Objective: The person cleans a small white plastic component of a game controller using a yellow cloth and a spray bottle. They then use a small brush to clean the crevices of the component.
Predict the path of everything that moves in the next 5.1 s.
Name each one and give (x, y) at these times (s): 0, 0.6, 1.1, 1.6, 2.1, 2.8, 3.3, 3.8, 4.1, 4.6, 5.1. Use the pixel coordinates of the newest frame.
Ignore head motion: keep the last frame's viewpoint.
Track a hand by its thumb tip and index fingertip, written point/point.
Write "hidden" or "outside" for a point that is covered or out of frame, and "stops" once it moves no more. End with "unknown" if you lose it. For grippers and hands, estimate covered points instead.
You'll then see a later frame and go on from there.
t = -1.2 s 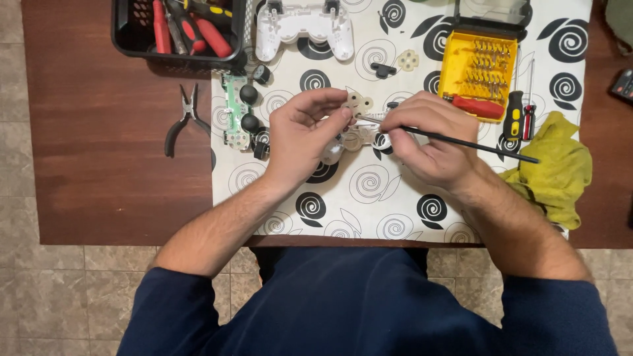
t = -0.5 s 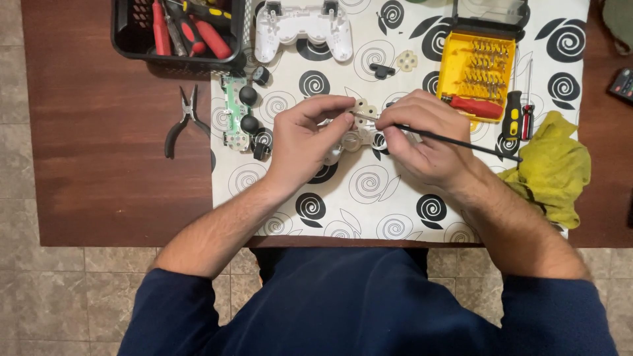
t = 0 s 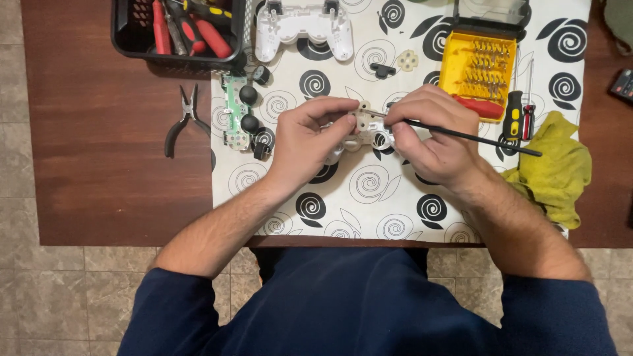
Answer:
thin black paintbrush: (451, 133) (462, 128) (450, 131) (456, 131) (446, 139) (437, 140) (443, 136) (441, 135) (450, 125) (459, 122) (464, 111)
off-white rubber button pad: (363, 116) (365, 117) (362, 120) (361, 116) (352, 113) (350, 113) (351, 111) (351, 111) (352, 112) (359, 118) (356, 113)
left hand: (349, 119)/(353, 104) (349, 119)/(354, 104) (350, 120)/(355, 104) (349, 115)/(350, 93) (356, 121)/(346, 102) (355, 120)/(344, 103) (354, 119)/(344, 103) (353, 119)/(343, 103) (354, 121)/(344, 104) (360, 126)/(350, 109) (350, 114)/(346, 98)
right hand: (391, 115)/(384, 122) (402, 112)/(392, 115) (395, 112)/(386, 119) (395, 117)/(387, 122) (391, 119)/(382, 126) (384, 120)/(377, 126) (384, 115)/(382, 115) (384, 114)/(385, 117) (388, 108)/(388, 116) (393, 105)/(393, 118) (401, 95)/(399, 98)

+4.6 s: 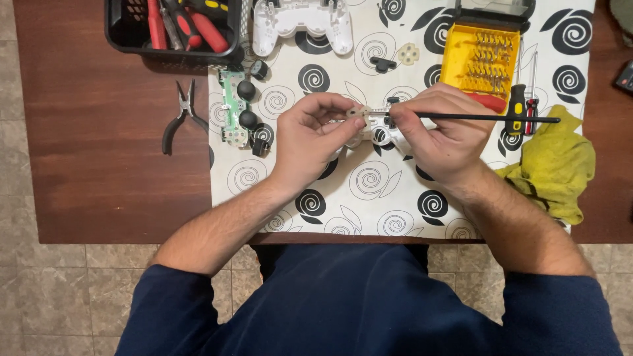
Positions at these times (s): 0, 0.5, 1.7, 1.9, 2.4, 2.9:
thin black paintbrush: (461, 117) (465, 106) (435, 133) (440, 130) stops
left hand: (360, 121)/(349, 104) (349, 109)/(346, 93) stops
right hand: (393, 101)/(394, 114) (401, 90)/(399, 93) (378, 114)/(381, 122) (380, 109)/(383, 115) (379, 112)/(384, 119) (380, 115)/(389, 117)

